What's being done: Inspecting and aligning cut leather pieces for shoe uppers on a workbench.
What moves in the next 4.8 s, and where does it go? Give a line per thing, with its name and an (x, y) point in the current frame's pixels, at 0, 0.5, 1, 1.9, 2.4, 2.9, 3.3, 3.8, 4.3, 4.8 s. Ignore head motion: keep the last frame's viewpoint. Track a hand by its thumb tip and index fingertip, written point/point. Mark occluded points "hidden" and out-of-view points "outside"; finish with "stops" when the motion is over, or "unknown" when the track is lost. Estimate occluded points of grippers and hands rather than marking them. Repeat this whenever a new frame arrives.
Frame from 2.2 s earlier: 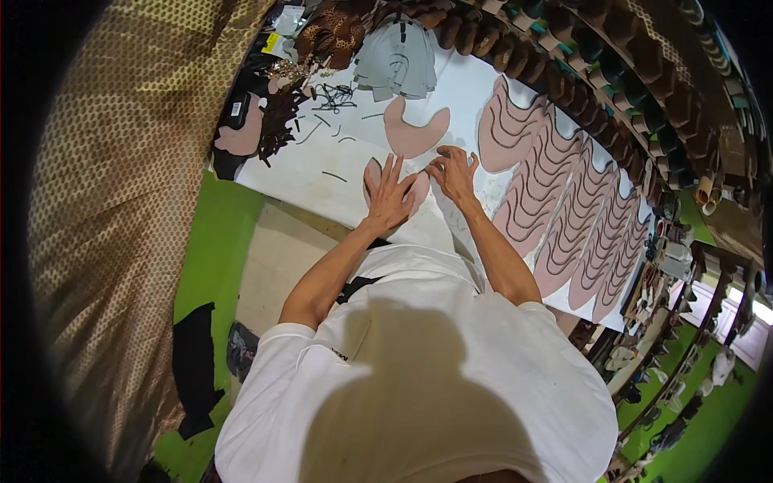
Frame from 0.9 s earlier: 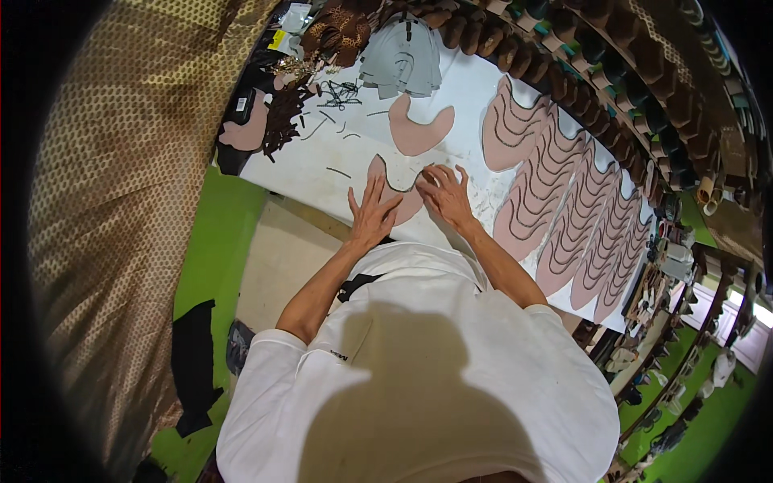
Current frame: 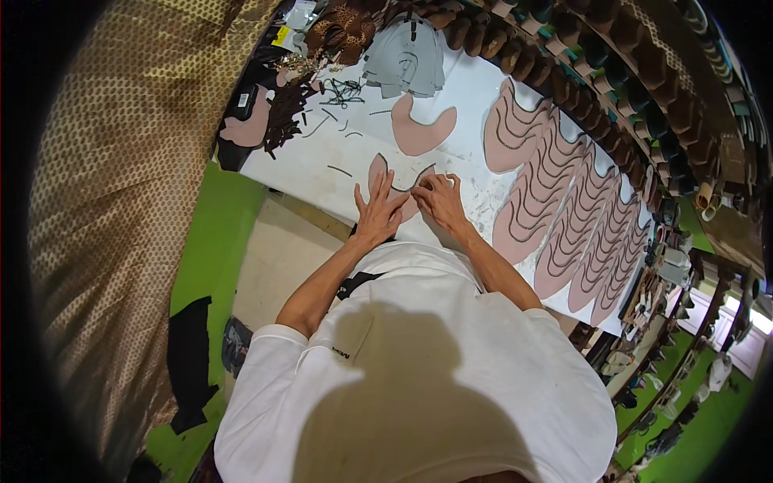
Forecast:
pink U-shaped leather piece: (405, 205) (406, 204) (407, 203) (409, 203) (412, 204) (394, 204) (405, 210) (460, 203) (488, 171) (487, 172)
short thin black strip: (422, 174) (422, 173) (421, 172) (421, 172) (422, 172) (417, 174) (436, 187) (488, 186) (509, 156) (506, 156)
left hand: (398, 212)/(407, 196) (398, 211)/(409, 192) (398, 211)/(411, 189) (402, 207)/(409, 185) (398, 199)/(406, 177) (375, 181)/(370, 175) (387, 181)/(384, 179) (443, 173)/(439, 170) (467, 139)/(460, 138) (465, 140)/(459, 138)
right hand: (417, 197)/(415, 193) (416, 197)/(414, 193) (422, 196)/(419, 186) (422, 194)/(418, 181) (432, 191)/(442, 181) (427, 188)/(431, 188) (444, 204)/(446, 205) (497, 202)/(498, 205) (521, 169)/(522, 171) (517, 168)/(520, 167)

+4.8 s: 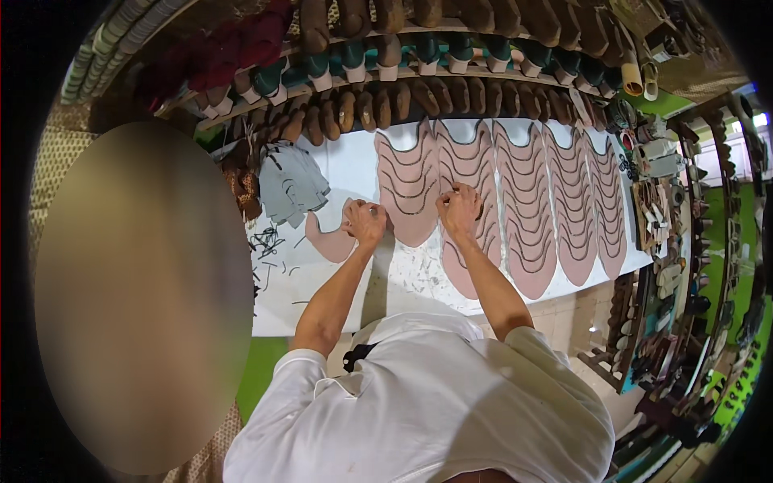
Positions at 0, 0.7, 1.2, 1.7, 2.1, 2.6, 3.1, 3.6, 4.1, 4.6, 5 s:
pink U-shaped leather piece: (333, 245) (333, 245) (331, 242) (304, 233) (344, 294) (350, 306) (347, 308) (339, 304) (332, 312) stops
long thin black strip: (296, 246) (296, 246) (296, 246) (296, 246) (296, 246) (296, 246) (296, 246) (301, 244) (311, 292) (335, 301) (322, 286)
left hand: (384, 209)/(379, 209) (343, 266)/(339, 259) (321, 268)/(318, 259) (299, 274)/(296, 266) (295, 304)/(293, 295) (302, 307)/(299, 299) (305, 260)/(302, 254) (311, 240)/(310, 237) (331, 279)/(333, 274) (342, 285)/(343, 282) (334, 276)/(344, 271)
right hand: (442, 201)/(445, 198) (359, 255)/(358, 249) (346, 240)/(346, 236) (340, 222)/(337, 217) (369, 299)/(367, 294) (369, 312)/(371, 308) (365, 307)/(371, 304) (353, 298)/(358, 292) (337, 287)/(340, 276) (365, 306)/(371, 300) (345, 284)/(350, 277)

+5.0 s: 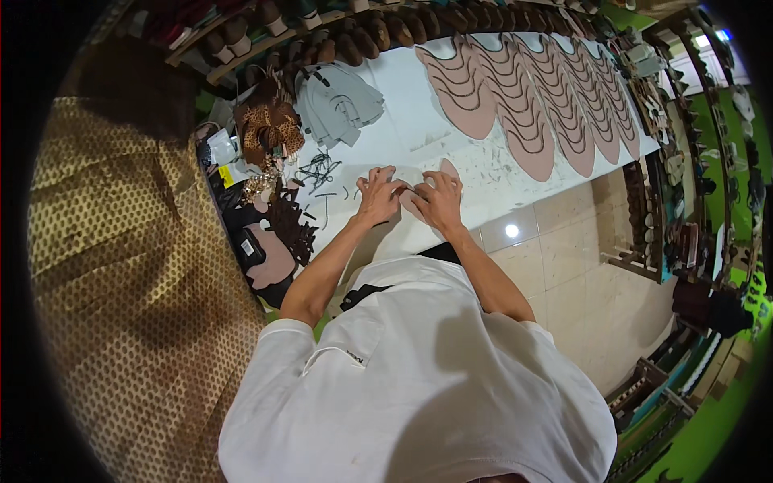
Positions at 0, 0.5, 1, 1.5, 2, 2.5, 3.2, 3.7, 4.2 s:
right hand: (415, 198)/(418, 189) (409, 195)/(412, 189) (405, 184)/(408, 180) (405, 184)/(408, 180) (417, 189)/(421, 183) stops

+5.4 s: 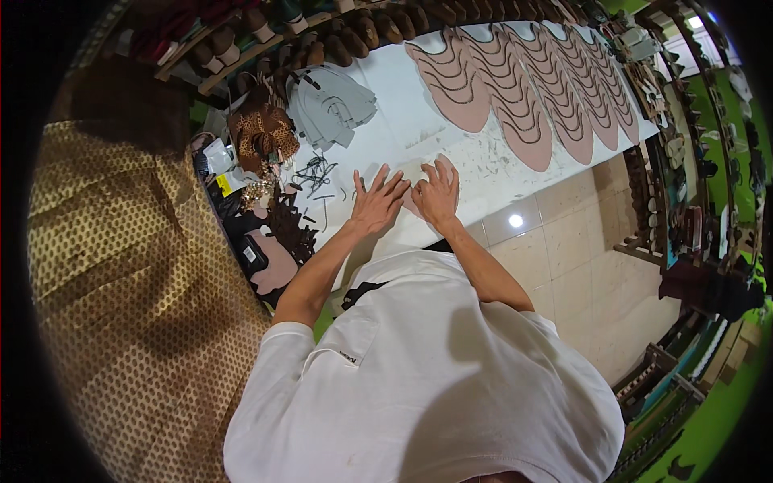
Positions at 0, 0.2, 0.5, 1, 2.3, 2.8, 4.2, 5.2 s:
long thin black strip: (412, 187) (412, 187) (417, 191) (418, 191) (418, 193) (418, 194) (421, 193) (428, 197)
left hand: (400, 200)/(407, 180) (400, 200)/(408, 179) (399, 199)/(408, 177) (400, 202)/(408, 181) (401, 202)/(411, 182) (402, 204)/(412, 185) (402, 206)/(417, 187) (412, 212)/(420, 189)
right hand: (415, 191)/(420, 190) (416, 192)/(421, 191) (423, 202)/(427, 192) (426, 198)/(429, 194) (425, 201)/(427, 197) (422, 203)/(425, 199) (425, 198)/(427, 196) (435, 204)/(437, 196)

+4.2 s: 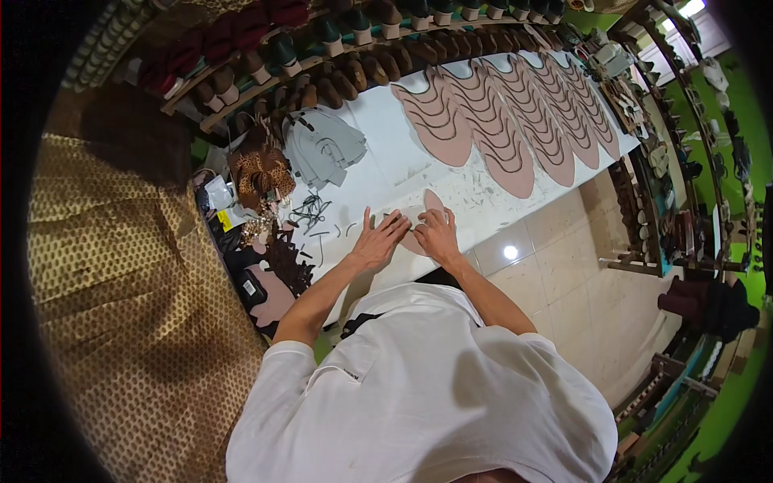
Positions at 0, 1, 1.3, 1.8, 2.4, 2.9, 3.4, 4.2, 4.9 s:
right hand: (416, 232)/(418, 231) (426, 238)/(427, 230) (427, 234)/(428, 231) (428, 231)/(430, 228) (427, 226)/(429, 223) (427, 226)/(428, 222) (427, 225)/(427, 222) (430, 234)/(428, 227) (433, 230)/(430, 226)

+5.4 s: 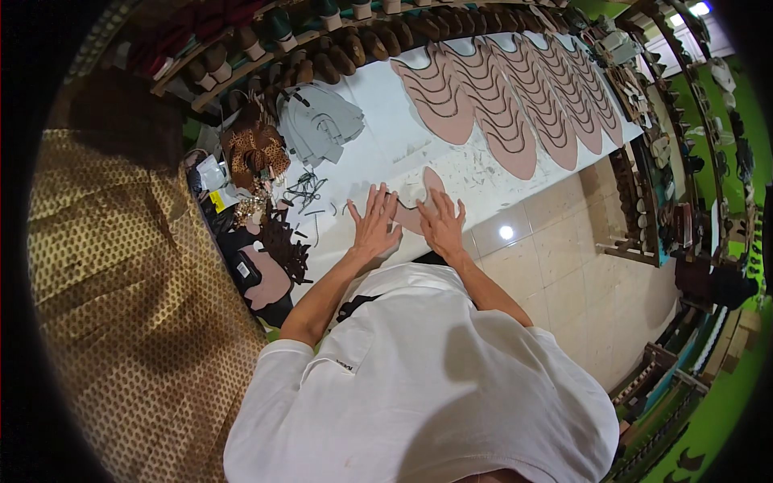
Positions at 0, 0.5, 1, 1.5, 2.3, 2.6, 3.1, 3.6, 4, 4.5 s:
pink U-shaped leather piece: (413, 221) (411, 220) (409, 220) (409, 219) (424, 222) (429, 221) (419, 225) (431, 221) stops
long thin black strip: (408, 208) (407, 207) (405, 205) (401, 202) (393, 195) (394, 197) (397, 199) (401, 204) (403, 208) (406, 213)
short thin black strip: (316, 229) (316, 229) (316, 229) (316, 229) (316, 229) (316, 228) (401, 217) (443, 186) (442, 187) (430, 173)
left hand: (396, 225)/(401, 195) (391, 220)/(393, 193) (393, 219)/(393, 192) (393, 217)/(385, 189) (333, 233)/(326, 220) (323, 240)/(320, 239) (392, 218)/(390, 219) (437, 194)/(436, 195) (432, 200)/(429, 200) (421, 222)/(412, 213)
right hand: (426, 219)/(420, 203) (418, 221)/(411, 208) (412, 220)/(406, 207) (408, 216)/(402, 204) (396, 214)/(391, 204) (394, 217)/(391, 208) (406, 224)/(405, 214) (439, 203)/(432, 186) (442, 190)/(440, 186) (438, 173)/(428, 164)

